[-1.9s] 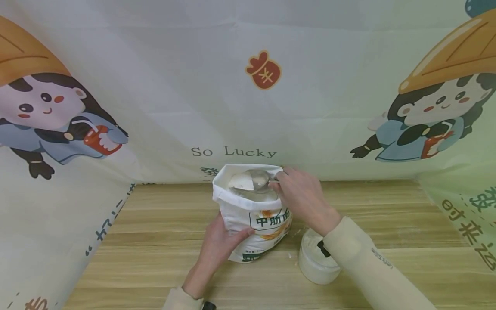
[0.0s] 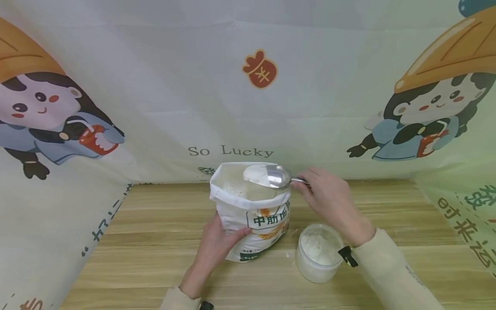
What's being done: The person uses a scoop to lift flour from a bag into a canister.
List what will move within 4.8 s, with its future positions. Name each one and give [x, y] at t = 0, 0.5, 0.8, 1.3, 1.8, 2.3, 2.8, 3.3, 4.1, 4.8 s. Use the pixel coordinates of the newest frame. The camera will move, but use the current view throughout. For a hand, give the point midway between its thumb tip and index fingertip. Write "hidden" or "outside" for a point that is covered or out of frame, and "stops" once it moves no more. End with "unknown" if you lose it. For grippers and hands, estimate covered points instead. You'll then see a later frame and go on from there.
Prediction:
metal flour scoop: [275, 177] [285, 177] [295, 177] [310, 181] [323, 195] [338, 211] [349, 231] [352, 240] [350, 242] [346, 240]
right hand: [286, 182] [295, 183] [303, 185] [317, 189] [330, 202] [345, 216] [354, 232] [359, 238] [355, 238] [352, 235]

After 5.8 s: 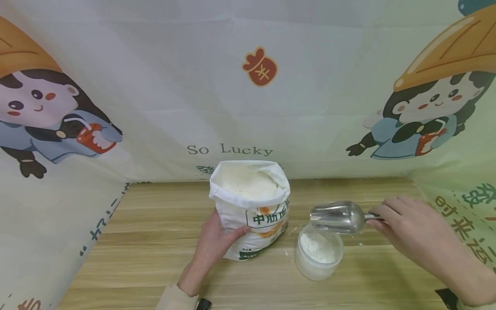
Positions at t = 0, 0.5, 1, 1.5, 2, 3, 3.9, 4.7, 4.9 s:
metal flour scoop: [346, 218] [337, 195] [319, 181] [297, 177] [287, 176] [277, 182] [266, 186] stops
right hand: [355, 214] [348, 197] [331, 183] [309, 174] [299, 175] [287, 176] [276, 183] [271, 180] [271, 183]

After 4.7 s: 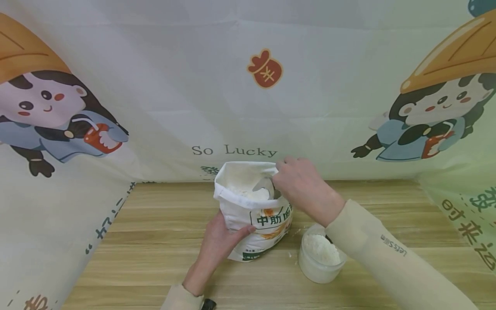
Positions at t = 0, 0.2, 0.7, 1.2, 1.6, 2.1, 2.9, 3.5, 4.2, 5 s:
metal flour scoop: [267, 189] [267, 188] [265, 190] [264, 190] [263, 190] [261, 190] [259, 186] [265, 182] [275, 180] [288, 180]
right hand: [275, 181] [275, 185] [271, 189] [270, 190] [270, 190] [269, 192] [269, 187] [276, 183] [286, 184] [298, 185]

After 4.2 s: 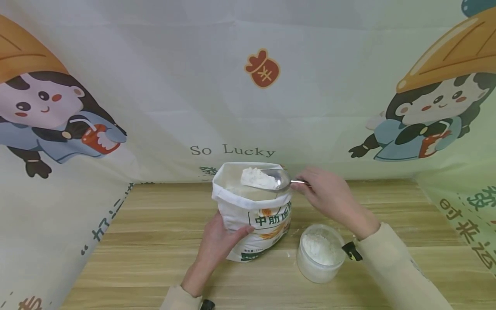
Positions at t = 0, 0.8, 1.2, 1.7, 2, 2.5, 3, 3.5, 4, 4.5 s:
metal flour scoop: [274, 180] [286, 180] [294, 181] [306, 185] [313, 187] [323, 193] [335, 204] [347, 219] [353, 233] [354, 239]
right hand: [284, 184] [296, 185] [304, 186] [315, 191] [321, 193] [330, 199] [341, 210] [353, 222] [359, 234] [359, 236]

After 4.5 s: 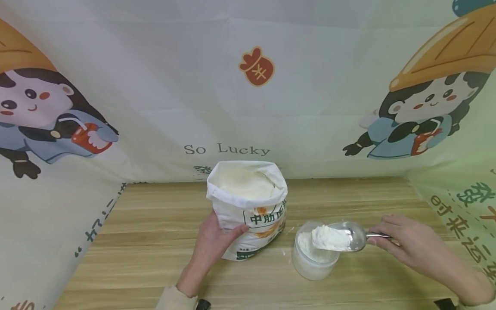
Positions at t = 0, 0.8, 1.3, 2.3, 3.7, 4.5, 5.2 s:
metal flour scoop: [348, 237] [344, 239] [340, 239] [332, 238] [337, 226] [345, 209] [319, 185]
right hand: [353, 233] [349, 233] [345, 231] [334, 227] [341, 217] [351, 210] [328, 191]

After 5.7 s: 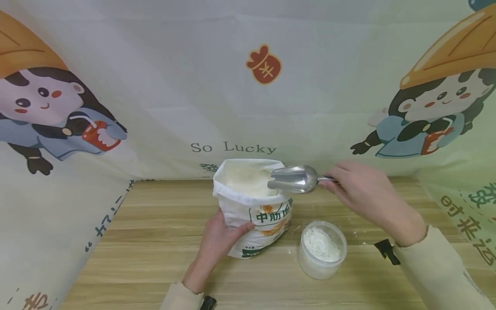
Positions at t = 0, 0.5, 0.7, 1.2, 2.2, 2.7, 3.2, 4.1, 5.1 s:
metal flour scoop: [301, 179] [291, 180] [291, 182] [284, 187] [268, 191] [264, 193] [262, 194] [259, 193] [265, 181]
right hand: [311, 182] [302, 180] [300, 182] [292, 185] [275, 193] [269, 194] [267, 195] [265, 194] [275, 183]

